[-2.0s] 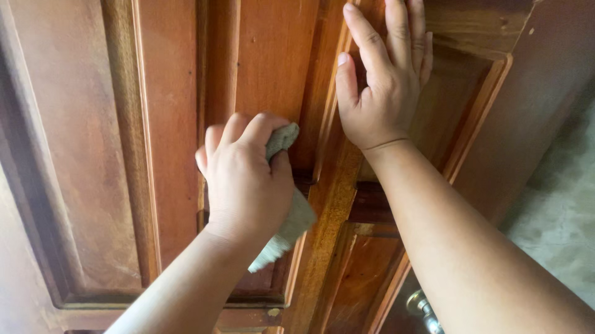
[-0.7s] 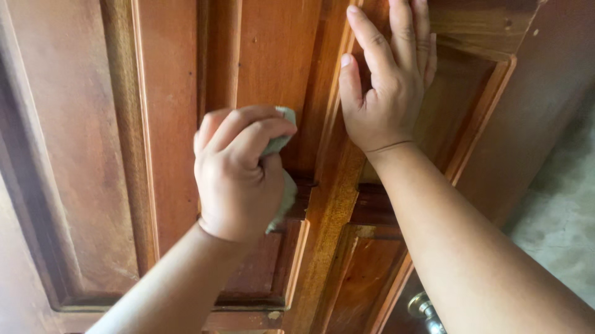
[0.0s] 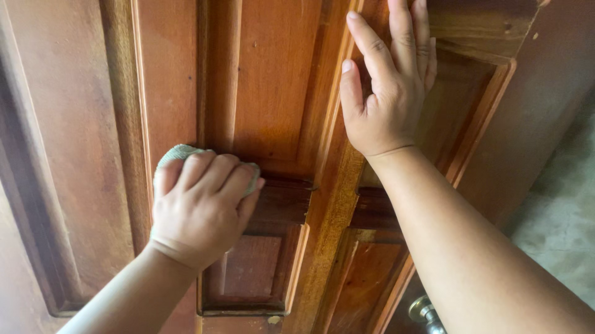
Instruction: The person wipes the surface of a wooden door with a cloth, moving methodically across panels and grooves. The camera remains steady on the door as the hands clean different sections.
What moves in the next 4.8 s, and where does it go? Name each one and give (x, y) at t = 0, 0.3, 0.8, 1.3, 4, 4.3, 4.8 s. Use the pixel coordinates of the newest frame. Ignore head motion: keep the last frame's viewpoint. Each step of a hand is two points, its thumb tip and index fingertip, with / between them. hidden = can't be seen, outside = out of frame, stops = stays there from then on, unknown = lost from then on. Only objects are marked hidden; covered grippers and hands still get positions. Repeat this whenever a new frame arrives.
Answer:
pale green cloth: (200, 172) (186, 181) (195, 185) (272, 228) hidden (180, 184) (170, 103)
left hand: (260, 179)/(248, 168) (234, 183)/(228, 162) (221, 194)/(237, 170) (316, 244)/(333, 222) unknown
right hand: (350, 61)/(350, 23) (350, 61)/(351, 24) (354, 63)/(352, 25) (354, 59)/(354, 17) (362, 63)/(352, 23) (361, 63)/(352, 22) (366, 65)/(354, 24)

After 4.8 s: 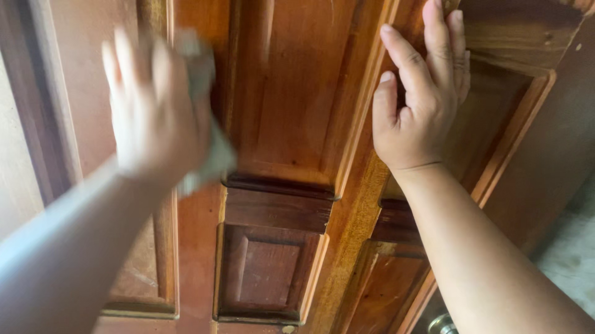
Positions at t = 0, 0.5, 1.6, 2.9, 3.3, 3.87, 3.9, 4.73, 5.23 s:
pale green cloth: (197, 111) hidden (191, 101) hidden (173, 177) (146, 133) (144, 130) (97, 52) (87, 24)
right hand: (394, 76)/(385, 35) (394, 76)/(383, 36) (399, 75)/(385, 35) (398, 77)/(386, 37) (397, 76)/(384, 35) (400, 74)/(387, 36) (401, 74)/(388, 36) (229, 23)/outside (179, 31)/outside

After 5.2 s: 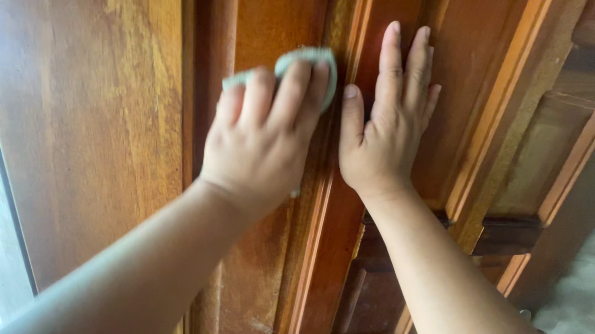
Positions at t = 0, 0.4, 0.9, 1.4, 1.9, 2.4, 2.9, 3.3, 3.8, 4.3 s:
pale green cloth: (284, 85) (255, 152) (227, 220) (239, 117) (271, 223) (244, 333) (253, 143) (220, 222) outside (258, 173)
right hand: (353, 86)/(395, 35) (351, 91)/(393, 39) (352, 95)/(391, 44) stops

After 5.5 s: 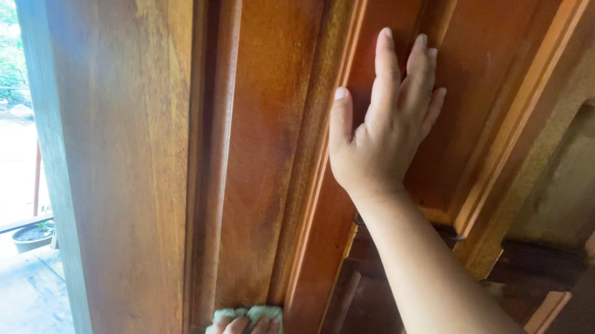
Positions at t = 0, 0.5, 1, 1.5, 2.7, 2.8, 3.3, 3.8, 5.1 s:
pale green cloth: (246, 318) outside outside outside (209, 64) (204, 70) (193, 196) (194, 94) (212, 177)
left hand: (270, 301)/(282, 292) (211, 327)/(213, 328) outside/(265, 331) (217, 331)/(215, 321) (194, 84)/(220, 52) (199, 100)/(217, 55) (208, 221)/(212, 177) (208, 132)/(210, 83) (221, 213)/(227, 164)

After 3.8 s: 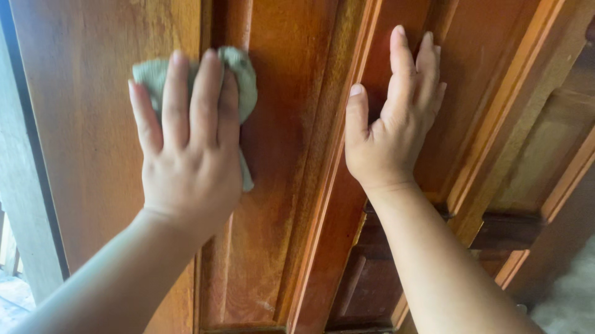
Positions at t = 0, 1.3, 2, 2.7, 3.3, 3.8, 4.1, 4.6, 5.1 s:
pale green cloth: (203, 93) (227, 181) (276, 110) (276, 130) (248, 150) (234, 205) (235, 82) (224, 164) (176, 195)
left hand: (220, 133)/(220, 81) (239, 217)/(244, 167) (281, 143)/(287, 86) (282, 161)/(262, 108) (171, 139)/(151, 68) (169, 136)/(148, 70) (161, 138)/(146, 73) (158, 137)/(145, 75) (136, 141)/(112, 83)

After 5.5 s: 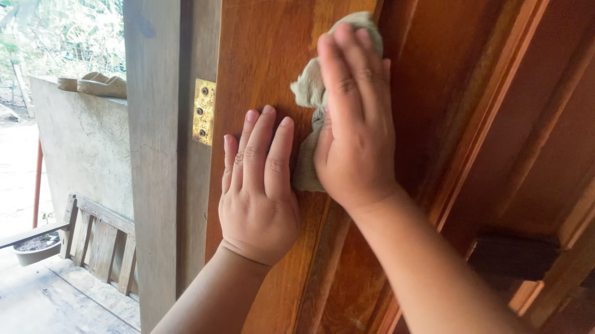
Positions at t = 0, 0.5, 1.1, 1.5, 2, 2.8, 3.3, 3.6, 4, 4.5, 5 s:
pale green cloth: (330, 88) (306, 249) (330, 109) (313, 144) (320, 79) (268, 156) (271, 157) (272, 157) (293, 116) (334, 71) (304, 144)
left hand: (283, 167)/(283, 120) (281, 182)/(288, 140) (269, 177)/(275, 147) (296, 201)/(271, 141) (278, 168)/(264, 116) unknown
right hand: (332, 95)/(333, 48) (294, 261)/(310, 222) (332, 128)/(349, 84) (305, 162)/(321, 112) (314, 102)/(338, 47) (235, 169)/(256, 115) unknown

